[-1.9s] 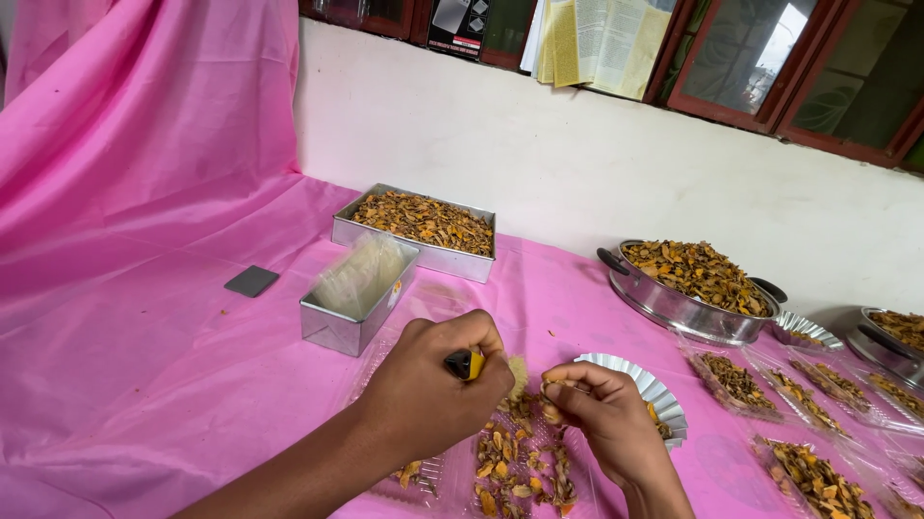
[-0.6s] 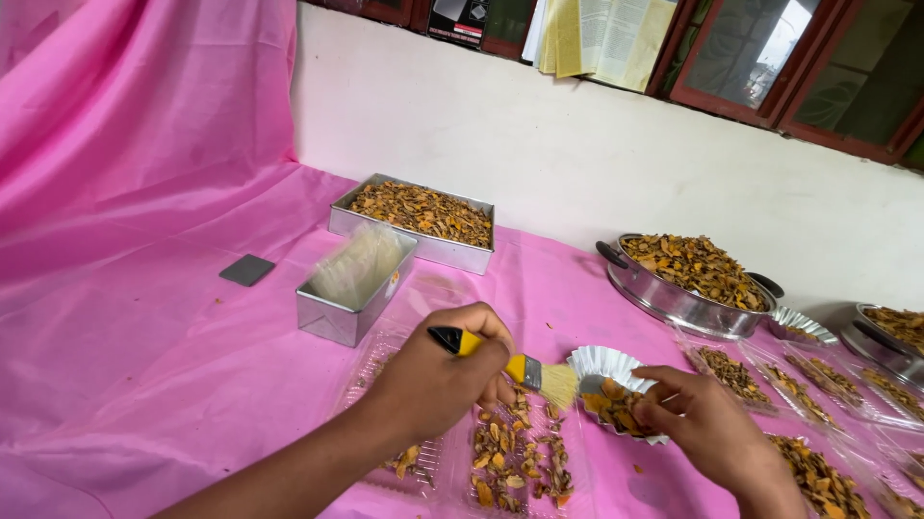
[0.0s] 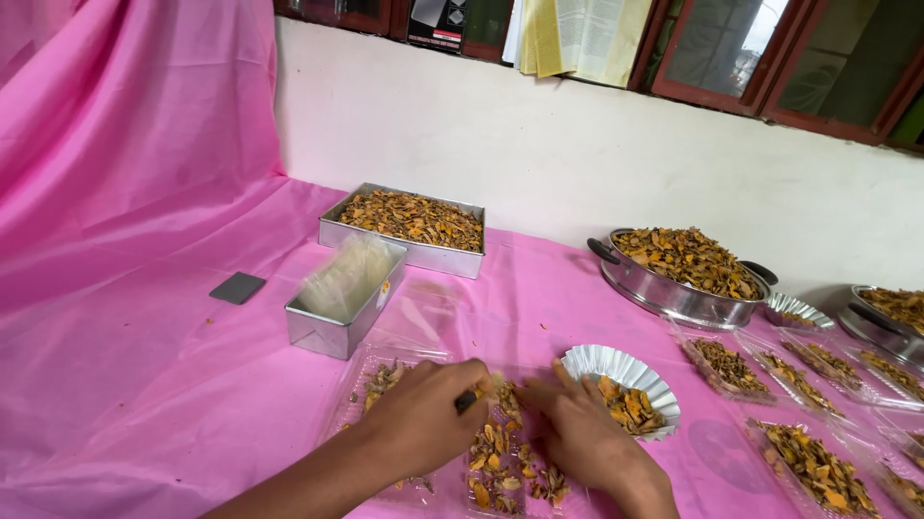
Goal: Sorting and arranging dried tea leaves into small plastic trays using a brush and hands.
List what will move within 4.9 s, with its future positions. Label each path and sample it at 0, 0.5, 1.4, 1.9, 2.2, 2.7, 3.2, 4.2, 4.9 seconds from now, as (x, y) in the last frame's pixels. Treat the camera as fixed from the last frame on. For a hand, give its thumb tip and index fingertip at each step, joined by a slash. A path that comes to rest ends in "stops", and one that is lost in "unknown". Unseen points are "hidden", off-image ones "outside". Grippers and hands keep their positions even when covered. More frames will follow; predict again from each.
yellow and black paintbrush: (478, 394) (496, 408) (504, 407) (484, 357) (510, 360) (489, 352) (485, 349) (487, 392) (485, 393)
dried orange leaf piece: hidden hidden hidden (539, 377) (552, 364) (565, 346) (625, 358) hidden hidden
left hand: (479, 400)/(486, 409) (498, 419)/(510, 420) (507, 415)/(516, 422) (489, 360)/(500, 373) (513, 362)/(518, 371) (490, 345)/(493, 365) (478, 337)/(492, 349) (496, 405)/(485, 411) (493, 403)/(479, 415)
right hand: (543, 433)/(515, 391) (564, 394)/(544, 374) (551, 418)/(534, 424) (551, 378)/(549, 388) (552, 367)/(548, 372) (572, 357)/(566, 360) (632, 371)/(631, 378) (555, 503)/(529, 426) (564, 446)/(535, 414)

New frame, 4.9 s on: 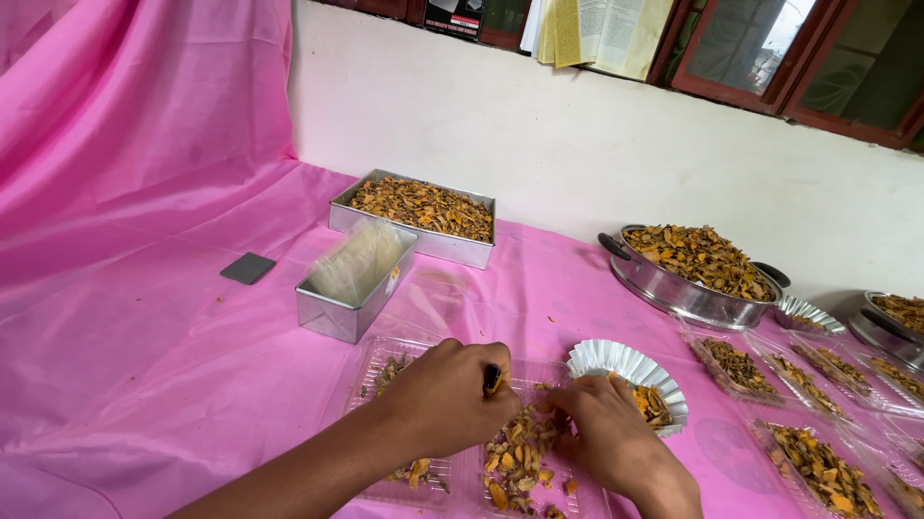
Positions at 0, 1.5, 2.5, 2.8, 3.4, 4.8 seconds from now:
yellow and black paintbrush: (495, 385) (493, 386) (490, 358) (498, 367) (497, 363) (500, 378)
dried orange-brown leaf piece: hidden hidden (542, 383) (556, 374) (573, 362) hidden
left hand: (503, 395)/(489, 407) (499, 396)/(492, 403) (499, 354)/(489, 371) (499, 362)/(494, 379) (494, 351)/(493, 373) (505, 377)/(490, 388)
right hand: (570, 441)/(541, 408) (530, 467)/(506, 436) (537, 390)/(538, 395) (550, 379)/(541, 370) (578, 364)/(579, 357) (561, 428)/(539, 397)

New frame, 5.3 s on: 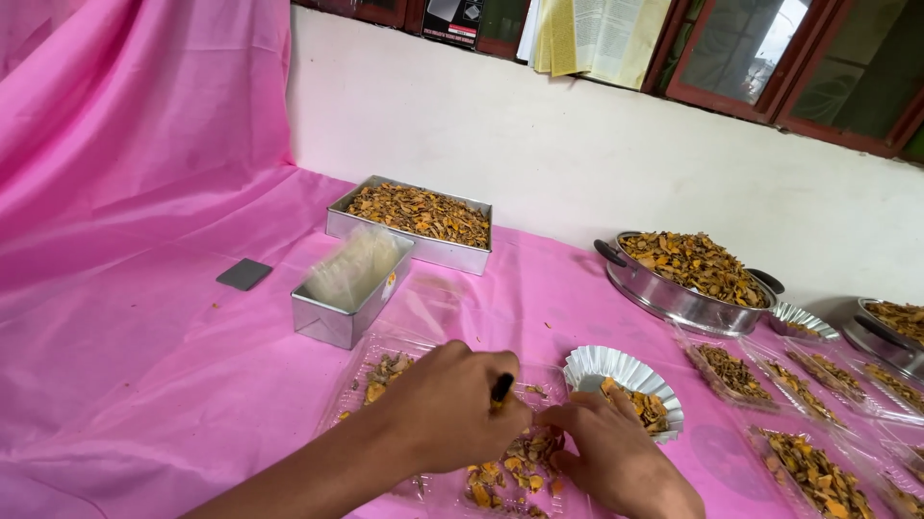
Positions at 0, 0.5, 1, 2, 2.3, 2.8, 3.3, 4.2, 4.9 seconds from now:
yellow and black paintbrush: (498, 402) (495, 405) (490, 385) (488, 376) (490, 373) (514, 375) (490, 335) (486, 379) (491, 393)
dried orange-brown leaf piece: hidden hidden (539, 407) (545, 386) (552, 386) (575, 362) (588, 363) hidden hidden
left hand: (507, 405)/(483, 413) (503, 408)/(478, 420) (504, 385)/(499, 398) (499, 367)/(482, 386) (494, 360)/(484, 385) (521, 370)/(512, 392) (477, 309)/(486, 334) (495, 372)/(482, 396) (514, 392)/(508, 414)
right hand: (560, 457)/(531, 424) (545, 454)/(530, 441) (535, 417)/(530, 413) (539, 399)/(533, 381) (549, 399)/(551, 390) (579, 369)/(571, 357) (590, 380)/(585, 357) (520, 441)/(523, 431) (525, 457)/(501, 429)

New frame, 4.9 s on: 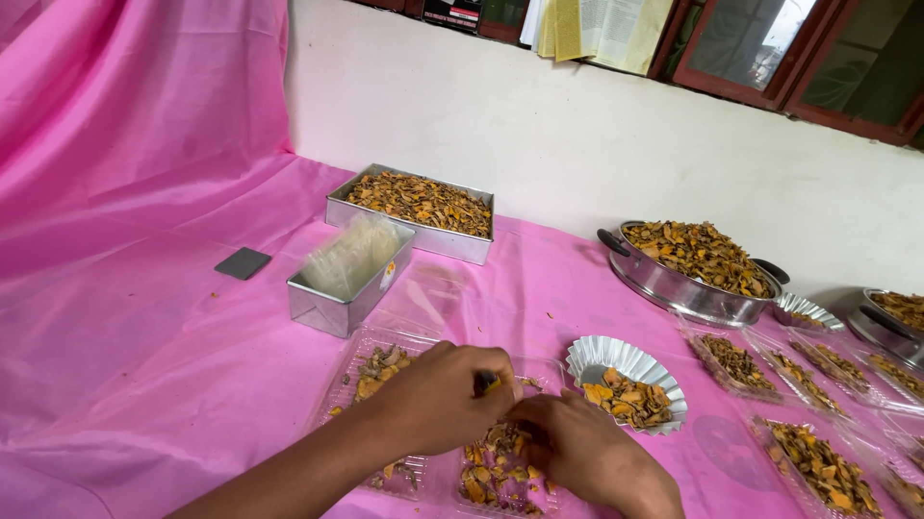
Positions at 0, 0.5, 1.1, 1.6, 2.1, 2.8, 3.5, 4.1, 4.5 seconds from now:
yellow and black paintbrush: (489, 386) (486, 377) (484, 381) (484, 379) (479, 374) (481, 374) (489, 373) (485, 351) (487, 351)
dried orange-brown leaf piece: hidden hidden hidden hidden hidden hidden (530, 386) (544, 374) (564, 363)
left hand: (513, 385)/(507, 407) (499, 369)/(479, 382) (493, 361)/(460, 380) (492, 357)/(458, 377) (489, 354)/(453, 377) (493, 356)/(457, 380) (505, 360)/(489, 378) (496, 333)/(482, 361) (488, 325)/(476, 353)
right hand: (525, 449)/(500, 421) (528, 446)/(486, 418) (532, 434)/(522, 434) (526, 446)/(506, 392) (544, 403)/(527, 385) (536, 461)/(539, 458) (530, 394)/(519, 402) (540, 377)/(531, 369) (569, 369)/(560, 352)

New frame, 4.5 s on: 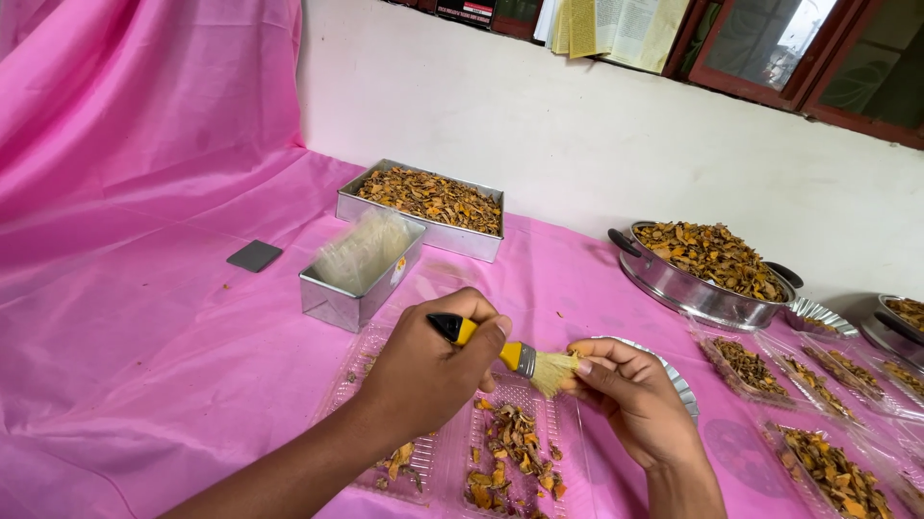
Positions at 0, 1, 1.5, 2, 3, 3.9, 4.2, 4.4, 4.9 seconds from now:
yellow and black paintbrush: (501, 347) (538, 350) (519, 366) (517, 369) (527, 365) (519, 365) (507, 347) (513, 363) (519, 377)
dried orange-brown leaf piece: hidden hidden hidden (548, 410) (567, 357) (590, 358) hidden hidden hidden
left hand: (502, 322)/(490, 350) (555, 338)/(530, 344) (546, 353)/(522, 368) (541, 354)/(517, 368) (541, 354)/(518, 373) (544, 346)/(506, 367) (530, 331)/(496, 359) (524, 360)/(503, 368) (524, 381)/(508, 382)
right hand: (581, 368)/(571, 351) (549, 442)/(547, 457) (576, 445)/(531, 415) (541, 424)/(541, 423) (571, 364)/(561, 360) (598, 363)/(585, 365) (630, 378)/(628, 383) (557, 434)/(537, 423) (522, 448)/(530, 454)

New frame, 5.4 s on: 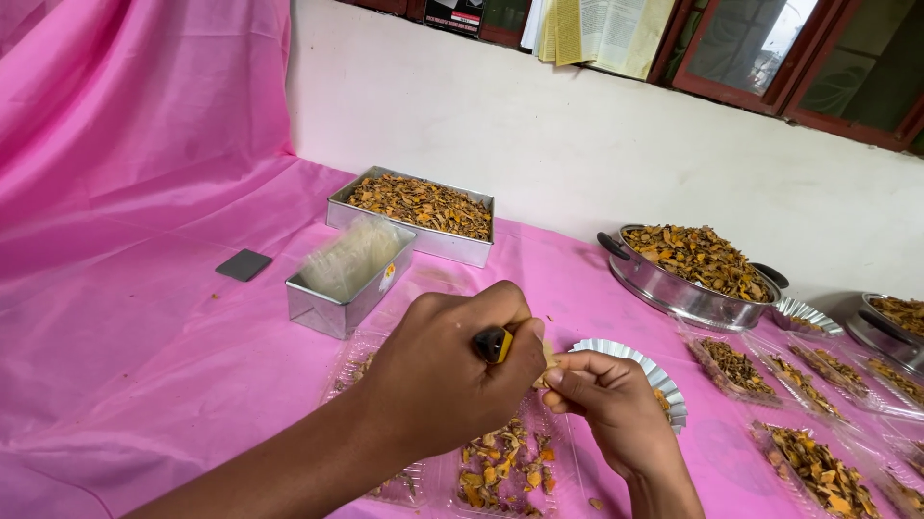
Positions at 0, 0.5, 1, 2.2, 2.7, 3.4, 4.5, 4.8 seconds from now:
yellow and black paintbrush: (508, 349) (510, 350) (500, 337) (499, 399) (506, 405) (498, 397) (484, 390) (486, 389)
clear plastic clamshell tray: (445, 430) (445, 430) (445, 430) (445, 430) (445, 430) (443, 444) (463, 419) (462, 415)
handful of dried leaf pieces: hidden hidden hidden hidden (505, 465) (505, 465) (502, 450) (507, 443)
left hand: (532, 325)/(502, 349) (524, 324)/(498, 362) (510, 305)/(488, 345) (502, 398)/(491, 398) (509, 413)/(493, 393) (486, 403)/(478, 392) stops
right hand: (552, 376)/(544, 369) (564, 373)/(551, 359) (647, 378)/(650, 346) (557, 459)/(543, 449) (553, 481)/(546, 479) (609, 380)/(617, 378) (514, 457)/(481, 434) (535, 444)/(530, 451)

